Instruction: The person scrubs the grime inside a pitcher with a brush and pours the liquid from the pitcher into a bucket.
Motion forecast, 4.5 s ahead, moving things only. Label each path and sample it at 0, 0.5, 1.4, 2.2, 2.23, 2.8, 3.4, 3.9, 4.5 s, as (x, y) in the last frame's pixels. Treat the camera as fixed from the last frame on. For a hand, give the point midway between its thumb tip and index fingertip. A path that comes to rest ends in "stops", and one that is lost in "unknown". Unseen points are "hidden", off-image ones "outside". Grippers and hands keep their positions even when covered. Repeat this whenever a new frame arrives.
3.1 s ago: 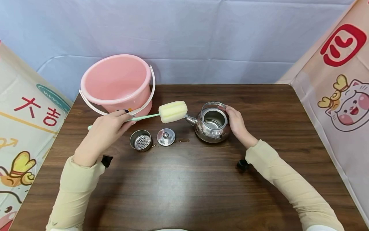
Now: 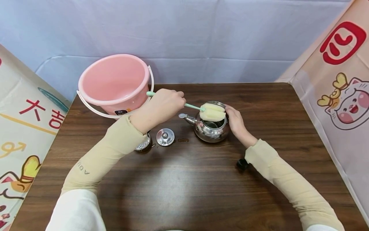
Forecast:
yellow sponge brush with green handle: (189, 105) (192, 105) (196, 108) (198, 109) (198, 109) (200, 111) (200, 110) (200, 110) (201, 107)
left hand: (182, 105) (186, 105) (194, 109) (197, 112) (197, 112) (199, 112) (200, 112) (199, 111) (204, 106)

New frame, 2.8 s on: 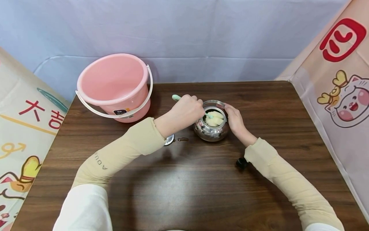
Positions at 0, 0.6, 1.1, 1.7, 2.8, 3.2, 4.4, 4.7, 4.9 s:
yellow sponge brush with green handle: (198, 110) (198, 109) (199, 109) (200, 107) (206, 103) (205, 103) (201, 105) (202, 107) (204, 107)
left hand: (198, 111) (199, 111) (198, 110) (202, 105) (208, 102) (208, 102) stops

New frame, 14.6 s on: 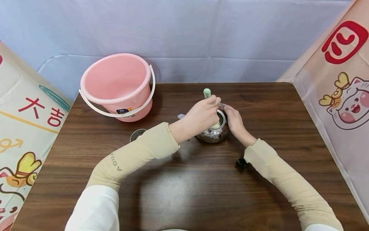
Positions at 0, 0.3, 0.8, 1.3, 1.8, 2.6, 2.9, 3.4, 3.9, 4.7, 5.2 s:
left hand: (212, 114) (213, 113) (212, 107) (210, 110) (209, 110) (211, 107) (211, 106) (210, 107) (209, 111) stops

